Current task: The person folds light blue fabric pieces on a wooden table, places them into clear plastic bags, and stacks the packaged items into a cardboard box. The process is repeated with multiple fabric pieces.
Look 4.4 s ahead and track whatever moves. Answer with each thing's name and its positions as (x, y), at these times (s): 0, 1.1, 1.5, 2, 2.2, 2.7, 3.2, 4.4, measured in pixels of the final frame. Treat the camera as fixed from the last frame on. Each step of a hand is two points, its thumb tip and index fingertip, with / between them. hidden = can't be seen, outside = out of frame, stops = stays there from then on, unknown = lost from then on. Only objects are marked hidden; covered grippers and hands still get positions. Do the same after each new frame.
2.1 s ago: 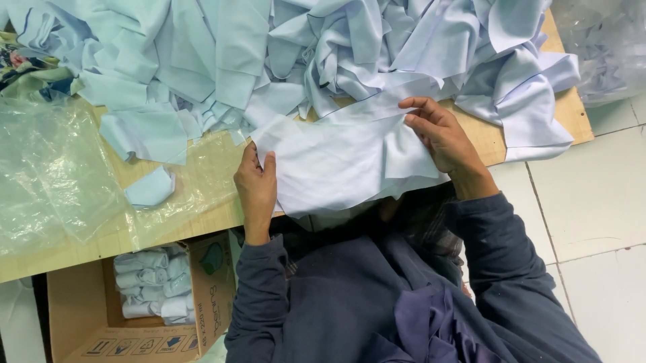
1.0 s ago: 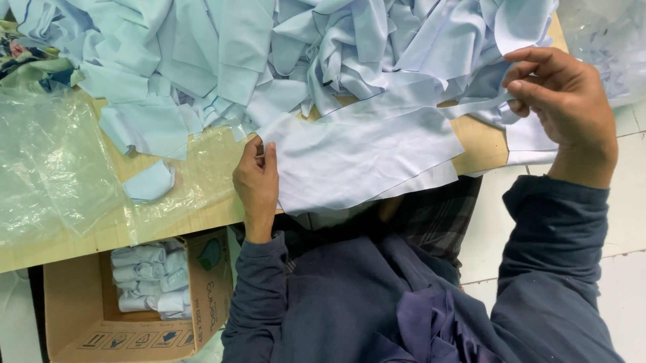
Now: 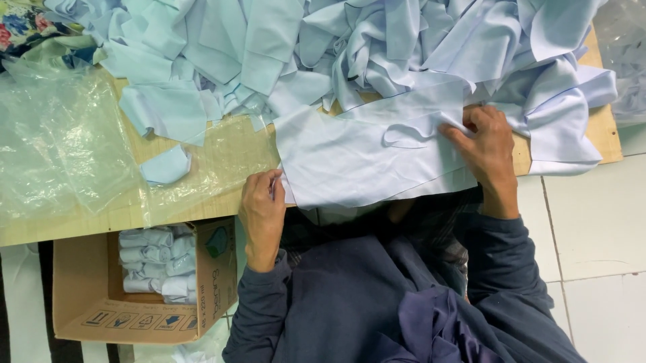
light blue fabric piece with a thin tail: (376, 149) (407, 150) (417, 150) (376, 153) (371, 155) (352, 159) (358, 169) (357, 159)
left hand: (277, 182)/(278, 173) (328, 151)/(325, 148) (343, 185)/(341, 181) (319, 158)/(327, 140) (318, 153)/(319, 132) (306, 162)/(304, 138) (322, 176)/(307, 169) (320, 189)/(336, 184)
right hand: (442, 128)/(465, 132) (488, 107)/(492, 111) (488, 111)/(491, 110) (345, 166)/(343, 149) (336, 175)/(328, 160) (341, 173)/(335, 153) (377, 146)/(393, 134) (421, 169)/(411, 177)

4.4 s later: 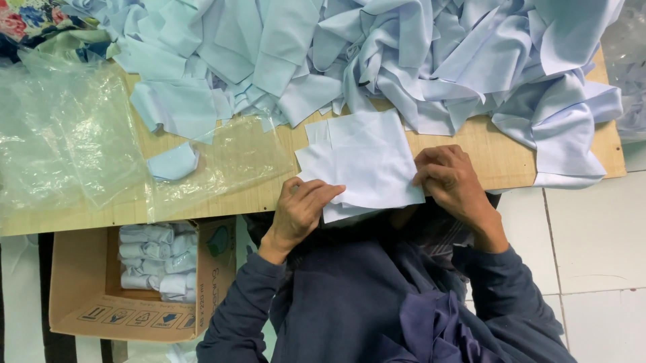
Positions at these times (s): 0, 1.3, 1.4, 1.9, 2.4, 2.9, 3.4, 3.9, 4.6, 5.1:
light blue fabric piece with a thin tail: (363, 163) (372, 159) (371, 159) (369, 154) (376, 146) (380, 150) (382, 150) (385, 167) (387, 162) (391, 160)
left hand: (327, 192)/(342, 187) (363, 188)/(369, 173) (358, 185)/(368, 168) (349, 200)/(367, 179) (370, 185)/(366, 169) (365, 184)/(363, 166) (361, 171)/(362, 166) (361, 196)/(367, 188) (361, 154)/(358, 156) (364, 150)/(363, 140)
right hand: (427, 176)/(416, 183) (414, 158)/(416, 146) (407, 160)/(416, 146) (398, 134)/(391, 125) (358, 217)/(373, 184) (402, 181)/(402, 176) (421, 180)/(412, 172) (407, 197)/(402, 188) (420, 155)/(423, 149) (418, 148)/(422, 145)

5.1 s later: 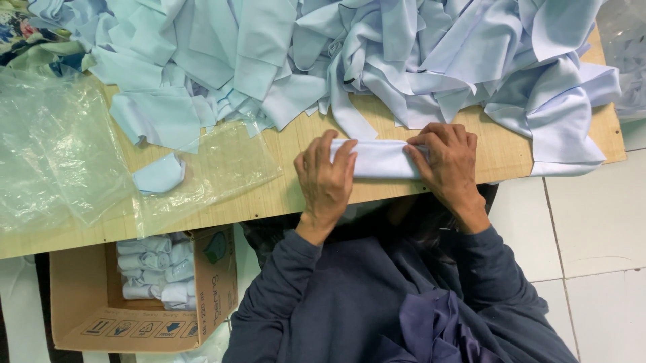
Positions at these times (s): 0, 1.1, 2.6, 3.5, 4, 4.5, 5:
light blue fabric piece with a thin tail: (382, 160) (340, 172) (338, 160) (332, 154) (333, 154) (318, 171) (307, 196)
left hand: (353, 152)/(351, 142) (342, 216)/(351, 208) (324, 181)/(330, 172) (326, 180)/(327, 167) (321, 175)/(313, 157) (316, 197)/(307, 172) (319, 216)/(292, 183)
right hand: (409, 145)/(413, 143) (376, 203)/(348, 199) (355, 189)/(351, 170) (350, 167)/(344, 157) (342, 175)/(339, 155) (327, 189)/(326, 167) (321, 199)/(307, 173)

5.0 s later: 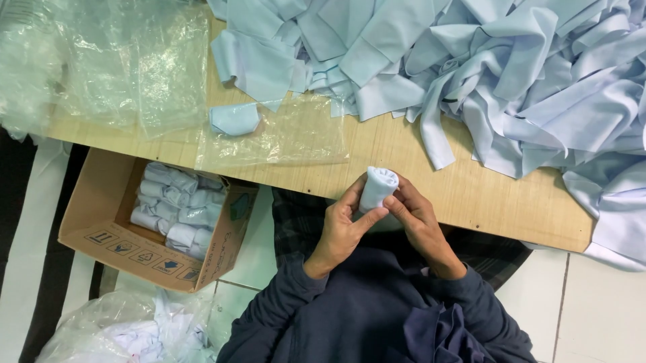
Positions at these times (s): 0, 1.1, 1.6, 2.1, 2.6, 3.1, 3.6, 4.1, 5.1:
light blue fabric piece with a thin tail: (378, 189) (380, 162) (384, 143) (359, 142) (334, 139) (319, 150) (297, 156) (269, 159) (258, 161)
clear plastic bag: (274, 132) (272, 135) (284, 141) (290, 146) (297, 147) (296, 150) (296, 150) (289, 153) (282, 153)
left hand: (385, 211)/(369, 171) (340, 149)/(322, 133) (331, 149)/(330, 148) (339, 150)/(336, 147) (350, 150)/(348, 146) (304, 161)/(279, 142) (308, 168)/(290, 146) (304, 170)/(291, 145) (295, 171)/(282, 148)
right hand: (392, 196)/(385, 167) (393, 166)/(402, 140) (400, 147)/(411, 136) (370, 143)/(378, 132) (349, 140)/(354, 136) (328, 145)/(336, 144) (309, 162)/(311, 154) (303, 156)/(303, 148) (288, 175)/(281, 167)

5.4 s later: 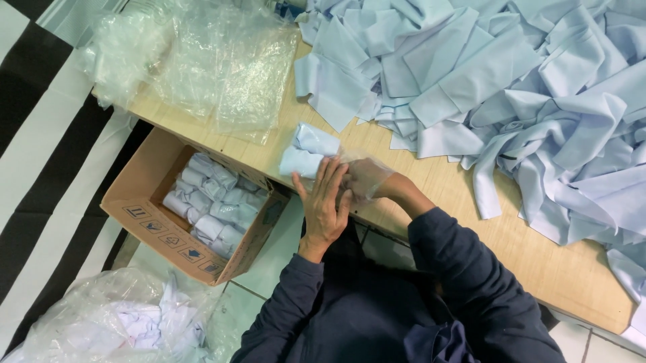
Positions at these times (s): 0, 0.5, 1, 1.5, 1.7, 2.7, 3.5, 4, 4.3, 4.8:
rectangular light blue fabric piece: (476, 76) (476, 76) (475, 98) (543, 215) (548, 240) (503, 228) (519, 227) (513, 224) (522, 227) (534, 231)
left hand: (350, 188)/(347, 164) (365, 186)/(349, 156) (434, 182)/(438, 161) (464, 185)/(477, 171) (478, 197)/(487, 184) (463, 219)/(454, 205) (452, 196)/(459, 162) (454, 200)/(451, 194) (470, 212)/(470, 207) (491, 216)/(490, 213)
right hand: (343, 190)/(333, 181) (415, 183)/(401, 157) (468, 107)/(470, 103) (577, 211)/(578, 203) (607, 238)/(610, 230) (530, 223)/(555, 214) (567, 234)/(573, 216) stops

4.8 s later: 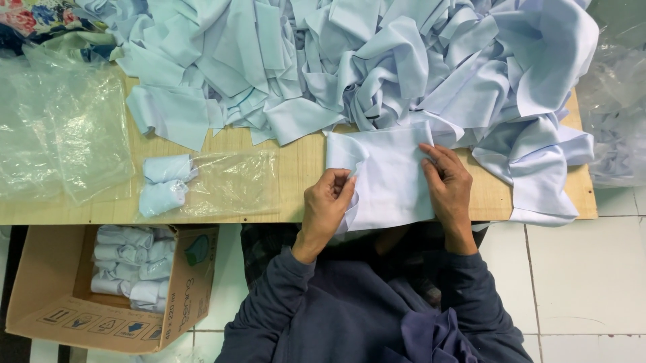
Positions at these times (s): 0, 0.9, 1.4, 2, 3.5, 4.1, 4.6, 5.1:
rectangular light blue fabric piece: (384, 177) (395, 172) (391, 185) (380, 174) (384, 190) (376, 205) (376, 204) (373, 211)
left hand: (350, 178)/(351, 176) (354, 189)/(376, 176) (364, 223)/(382, 215) (377, 216)/(377, 190) (360, 181)/(358, 174) (347, 210)/(353, 203) (354, 215)/(357, 196) (356, 214)/(351, 210)
right hand: (425, 161)/(423, 147) (422, 163)/(440, 134) (413, 159)/(418, 124) (386, 158)/(376, 121) (402, 183)/(404, 169) (396, 228)/(393, 214) (387, 224)/(389, 202) (391, 221)/(393, 207)

